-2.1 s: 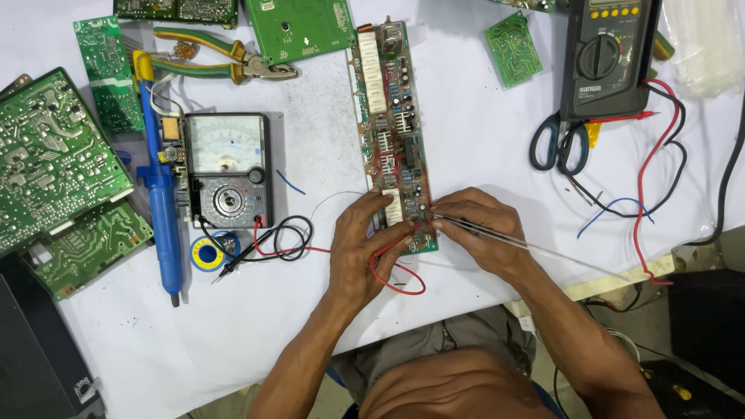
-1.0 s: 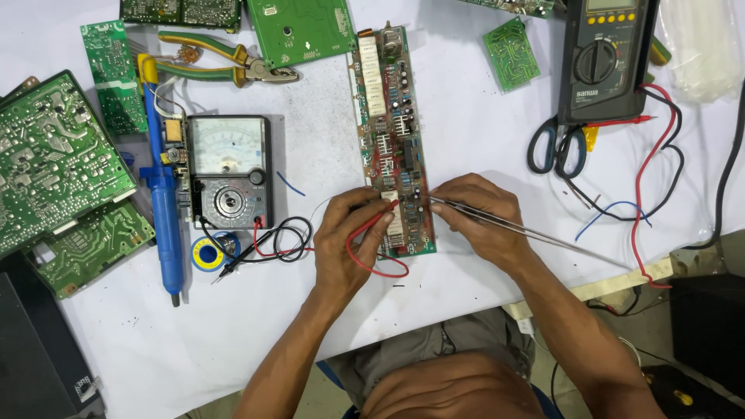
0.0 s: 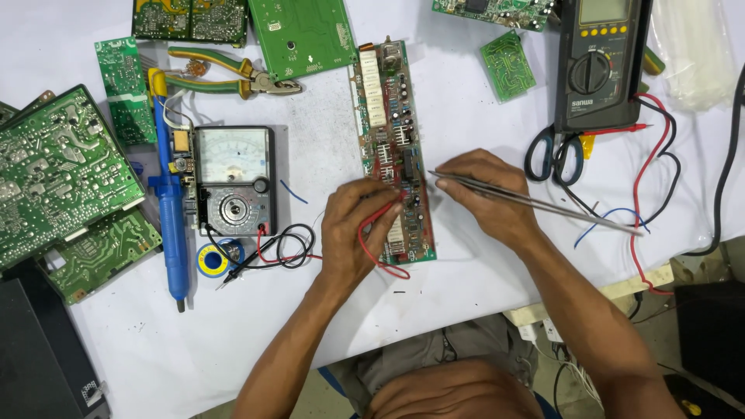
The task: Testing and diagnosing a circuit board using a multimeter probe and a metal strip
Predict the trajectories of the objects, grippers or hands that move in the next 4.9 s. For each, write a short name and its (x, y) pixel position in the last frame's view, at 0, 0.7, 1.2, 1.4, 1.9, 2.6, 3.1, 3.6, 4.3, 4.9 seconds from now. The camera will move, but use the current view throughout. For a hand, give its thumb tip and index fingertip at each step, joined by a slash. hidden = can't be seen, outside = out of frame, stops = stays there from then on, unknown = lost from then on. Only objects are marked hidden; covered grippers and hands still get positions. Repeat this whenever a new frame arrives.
long narrow circuit board: (393, 151) (386, 166) (417, 230) (413, 234) (401, 146) (390, 130) (390, 130) (390, 130) (390, 130) (367, 141)
red multimeter probe: (384, 209) (385, 206) (390, 271) (349, 254) (251, 284) (364, 185) (366, 190) (373, 195) (374, 185) (367, 195)
long metal strip tweezers: (533, 203) (504, 174) (521, 341) (492, 339) (408, 249) (495, 194) (466, 212) (465, 211) (494, 188) (511, 199)
left hand: (401, 206)/(402, 193) (399, 207)/(398, 198) (412, 277)/(413, 269) (368, 257)/(371, 251) (268, 276)/(270, 270) (376, 177)/(379, 166) (375, 181)/(381, 173) (384, 172)/(387, 163) (383, 175)/(387, 167) (379, 183)/(384, 173)
right hand: (440, 182)/(440, 175) (406, 158)/(410, 161) (424, 281)/(423, 266) (406, 275)/(415, 265) (376, 171)/(394, 174) (408, 187)/(406, 172) (401, 170)/(399, 162) (402, 161)/(403, 149) (412, 162)/(415, 158) (417, 161)/(420, 158)

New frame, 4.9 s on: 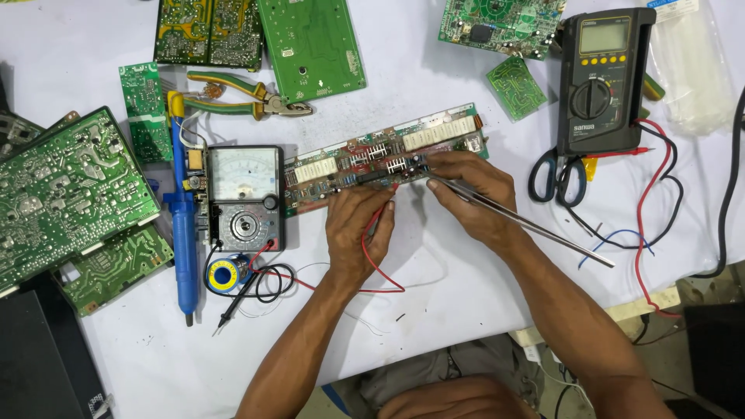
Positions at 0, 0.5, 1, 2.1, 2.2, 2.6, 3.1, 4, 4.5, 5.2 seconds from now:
red multimeter probe: (378, 213) (392, 207) (402, 206) (389, 198) (383, 185) (411, 160) (411, 154) (404, 153) stops
long metal strip tweezers: (519, 220) (485, 231) (487, 251) (530, 222) (534, 204) (529, 171) (535, 147) stops
left hand: (390, 201)/(395, 192) (401, 200)/(404, 192) (412, 202)/(417, 190) (407, 191)/(412, 180) (403, 176)/(406, 164) (429, 162)/(430, 153) (423, 157)/(426, 151) (421, 155)/(424, 148) (418, 157)/(421, 148) (414, 155)/(417, 146)
right hand: (427, 181)/(431, 177) (414, 187)/(417, 180) (434, 195)/(436, 189) (441, 173)/(439, 168) (447, 158)/(450, 152) (438, 167)/(444, 161) (445, 169)/(446, 160) (436, 168)/(440, 161) stops

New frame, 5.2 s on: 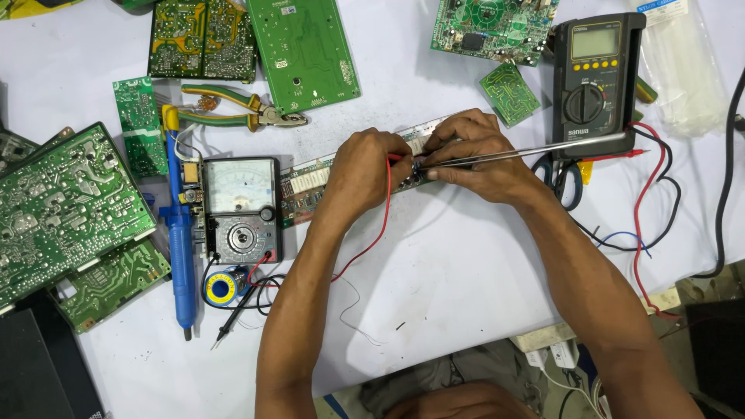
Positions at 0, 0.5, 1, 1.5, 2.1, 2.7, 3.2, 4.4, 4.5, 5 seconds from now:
red multimeter probe: (396, 157) (376, 151) (391, 155) (392, 154) (389, 146) (390, 148) (388, 144) (387, 140) (388, 138) (393, 140)
long metal strip tweezers: (524, 152) (496, 189) (502, 181) (499, 167) (489, 145) (491, 144) (488, 155) (489, 150) (492, 143) (487, 153)
left hand: (408, 161)/(410, 152) (396, 155)/(394, 141) (405, 163)/(401, 154) (409, 160)/(403, 154) (409, 153)/(404, 152) (405, 155)/(400, 155) (402, 155)/(394, 157) (405, 150)/(397, 150) (404, 150)/(396, 153) (410, 150)/(402, 150)
right hand: (427, 174)/(430, 165) (414, 168)/(418, 164) (415, 182)/(419, 169) (417, 177)/(428, 168) (411, 171)/(425, 171) (409, 171)/(426, 174) (408, 177)/(423, 175) (412, 173)/(423, 171) stops

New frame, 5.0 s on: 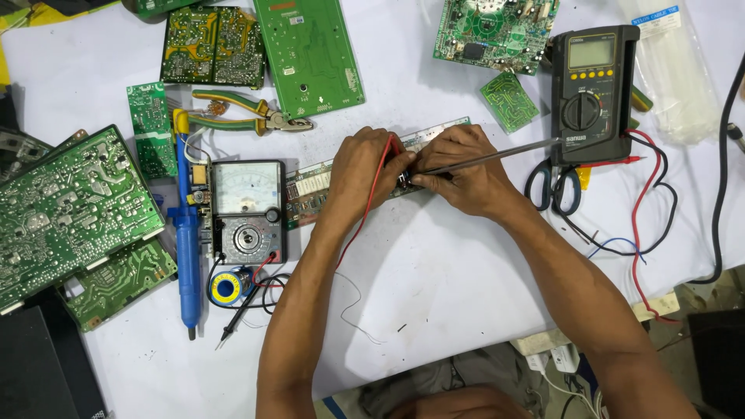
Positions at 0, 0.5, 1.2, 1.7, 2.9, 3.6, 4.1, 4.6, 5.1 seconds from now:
red multimeter probe: (396, 144) (389, 144) (390, 145) (391, 144) (395, 146) (397, 148) (398, 149) (395, 148) (413, 155)
long metal strip tweezers: (487, 157) (493, 143) (491, 147) (500, 152) (497, 134) (498, 129) (498, 125) (507, 114) (539, 144)
left hand: (412, 155)/(404, 154) (405, 156)/(399, 156) (408, 156)/(402, 157) (411, 153)/(404, 155) (415, 155)/(410, 154) (421, 156)/(414, 155) (423, 154)/(416, 154) (423, 153)/(416, 151) (436, 157)/(431, 146)
right hand: (411, 175)/(427, 175) (416, 170)/(421, 170) (418, 172)/(425, 173) (418, 174)/(419, 170) (422, 166)/(425, 168) (424, 166)/(427, 168) (429, 162)/(432, 167) (435, 159)/(438, 162) (450, 157)/(450, 153)

